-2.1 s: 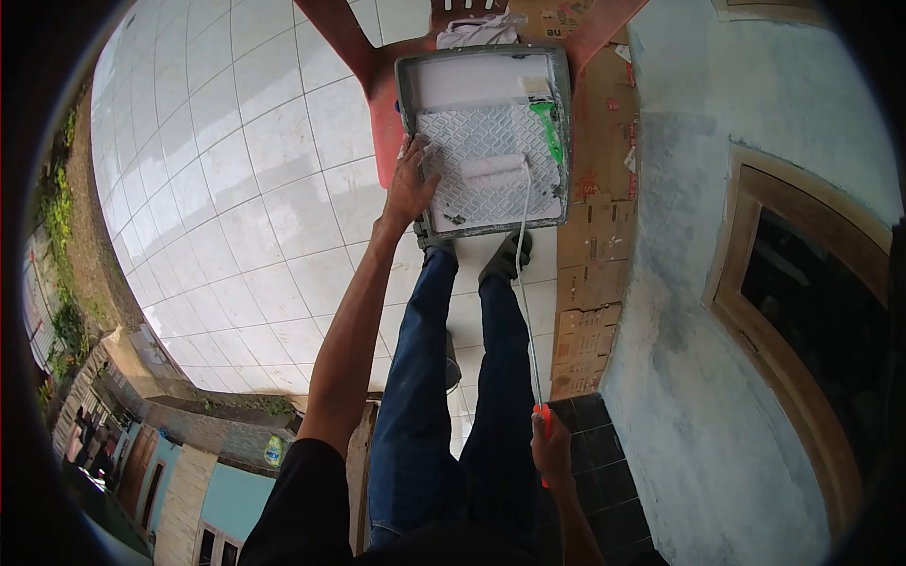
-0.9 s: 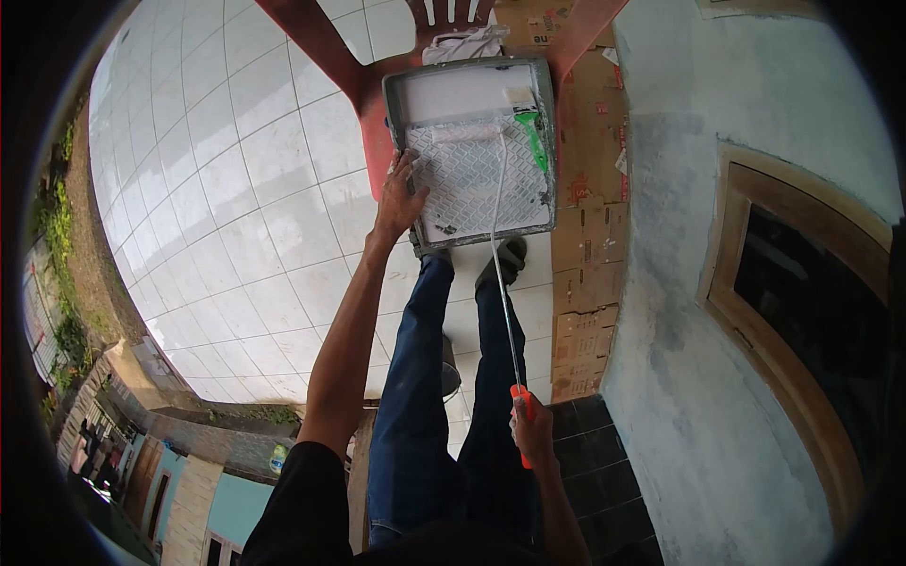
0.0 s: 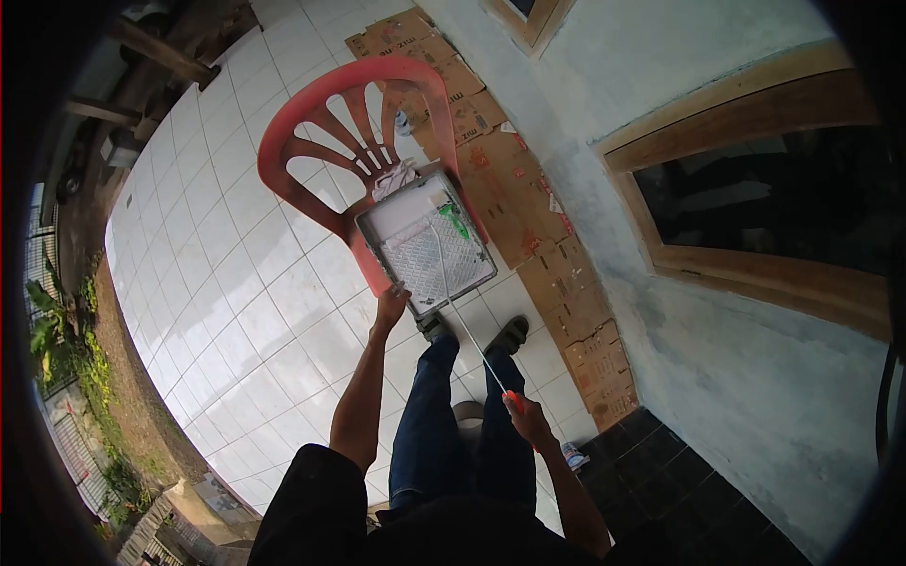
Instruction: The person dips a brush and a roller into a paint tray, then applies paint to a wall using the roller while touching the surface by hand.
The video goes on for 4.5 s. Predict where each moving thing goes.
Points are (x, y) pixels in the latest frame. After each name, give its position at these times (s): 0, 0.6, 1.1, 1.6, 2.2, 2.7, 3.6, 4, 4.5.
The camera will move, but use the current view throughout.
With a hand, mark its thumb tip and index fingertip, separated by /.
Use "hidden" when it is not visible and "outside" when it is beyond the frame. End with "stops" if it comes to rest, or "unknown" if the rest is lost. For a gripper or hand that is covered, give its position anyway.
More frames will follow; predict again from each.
long paint roller with orange handle: (453, 306) (624, 357) (736, 459) (768, 492) (816, 480) (781, 459) (811, 499) (773, 459) (760, 463)
left hand: (408, 292)/(401, 282) (514, 337)/(515, 320) (695, 416)/(693, 404) (726, 447)/(727, 434) (732, 502)/(731, 493) (702, 504)/(698, 494) (748, 528)/(736, 527) (709, 495)/(698, 496) (697, 505)/(685, 504)
right hand: (506, 398)/(509, 403) (603, 492)/(592, 484) (660, 522)/(653, 510) (703, 524)/(696, 514) (749, 511)/(748, 505) (713, 507)/(712, 502) (712, 509)/(702, 508) (714, 515)/(705, 514) (753, 523)/(747, 519)

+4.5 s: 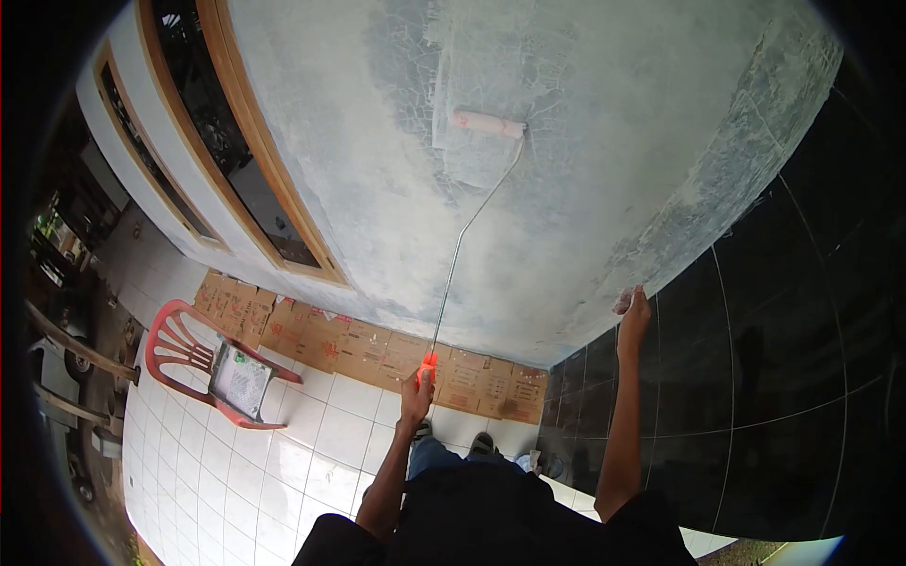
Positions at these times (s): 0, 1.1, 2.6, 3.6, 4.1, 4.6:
long paint roller with orange handle: (454, 259) (494, 149) (485, 310) (488, 312) (505, 60) (464, 247)
left hand: (425, 367)/(433, 382) (456, 297)/(462, 322) (461, 403)/(463, 417) (467, 405)/(470, 421) (475, 216)/(482, 259) (447, 357)/(456, 375)
right hand: (640, 286)/(624, 296) (709, 196)/(710, 203) (710, 178)/(713, 185) (705, 184)/(710, 189) stops

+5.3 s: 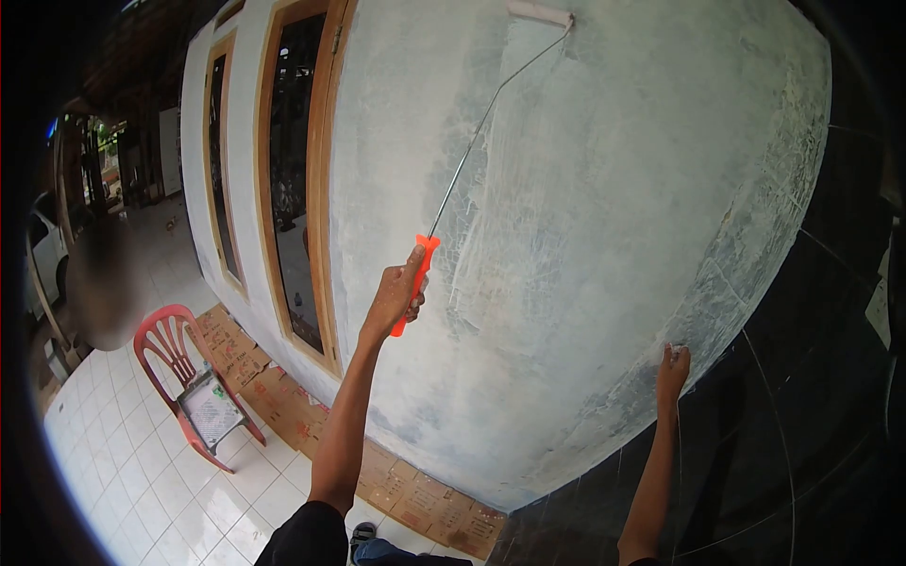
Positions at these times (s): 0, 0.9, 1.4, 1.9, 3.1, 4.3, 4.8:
long paint roller with orange handle: (473, 141) (429, 181) (397, 371) (442, 266) (489, 318) (465, 310) (445, 333)
left hand: (422, 247)/(415, 291) (380, 284)/(377, 319) (358, 441)/(357, 458) (369, 356)/(362, 379) (427, 411)/(425, 418) (332, 243)/(323, 217) (333, 214)/(325, 181)
right hand: (670, 346)/(674, 349) (666, 342)/(672, 347) (663, 341)/(667, 350) (654, 338)/(658, 349) (431, 419)/(420, 422) (410, 408)/(403, 414) (379, 414)/(370, 418)

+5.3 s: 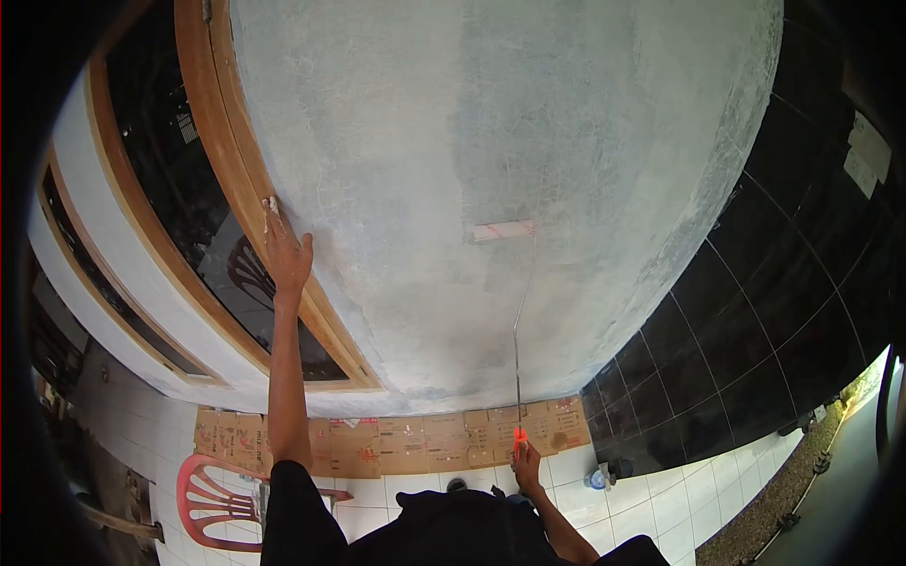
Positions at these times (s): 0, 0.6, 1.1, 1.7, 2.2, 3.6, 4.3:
long paint roller with orange handle: (515, 340) (508, 318) (515, 275) (525, 248) (532, 263) (520, 344) (621, 189)
left hand: (305, 236)/(270, 200) (302, 239)/(270, 200) (303, 238)/(270, 201) (338, 170)/(296, 134) (399, 135)/(378, 98) (402, 136)/(374, 99) unknown
right hand: (520, 437)/(511, 447) (509, 421)/(499, 433) (513, 400)/(500, 414) (519, 378)/(505, 391) (528, 394)/(514, 408) (522, 443)/(512, 456) (600, 321)/(576, 346)

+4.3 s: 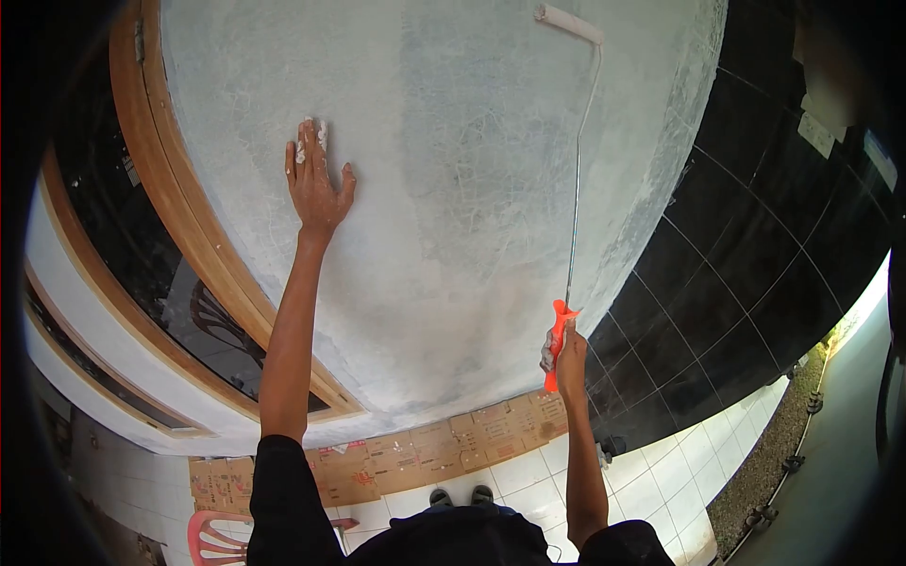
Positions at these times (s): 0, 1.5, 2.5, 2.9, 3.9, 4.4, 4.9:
long paint roller with orange handle: (576, 184) (551, 343) (574, 338) (567, 375) (566, 383) (572, 324) (521, 400)
right hand: (572, 317)/(552, 344) (577, 430)/(574, 447) (601, 422)/(596, 439) (603, 444)/(602, 461) (601, 444)/(602, 464) (605, 423)/(601, 441) (554, 473)/(555, 493)

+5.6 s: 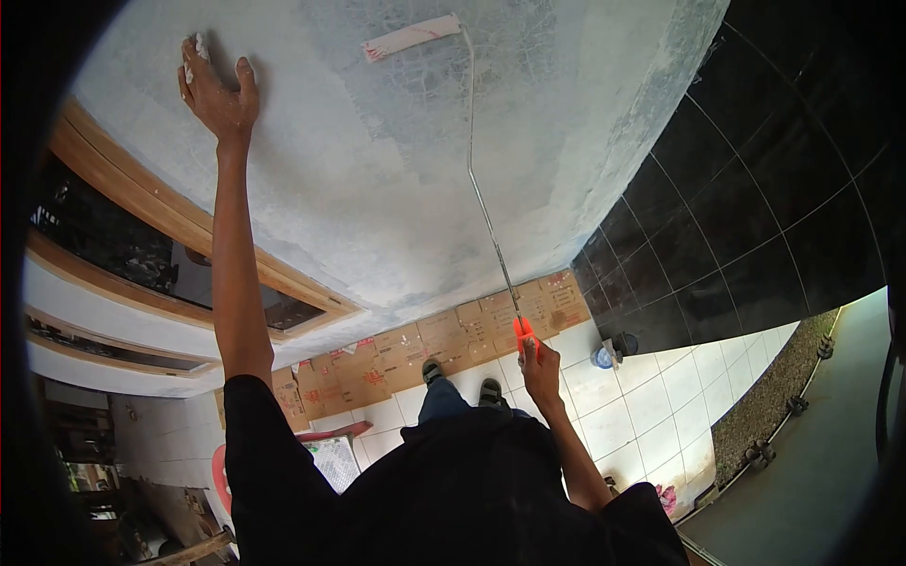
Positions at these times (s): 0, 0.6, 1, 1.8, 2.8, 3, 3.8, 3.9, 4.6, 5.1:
long paint roller with orange handle: (480, 201) (505, 307) (507, 308) (504, 309) (492, 309) (493, 309) (486, 310) (484, 307) (477, 312) (504, 295)
right hand: (525, 339)/(520, 352) (534, 380)/(536, 399) (539, 379)/(543, 399) (535, 382)/(539, 401) (517, 362)/(528, 381) (525, 379)/(534, 401) (515, 370)/(521, 395) (509, 362)/(514, 386) (500, 357)/(506, 376) (549, 404)/(557, 431)

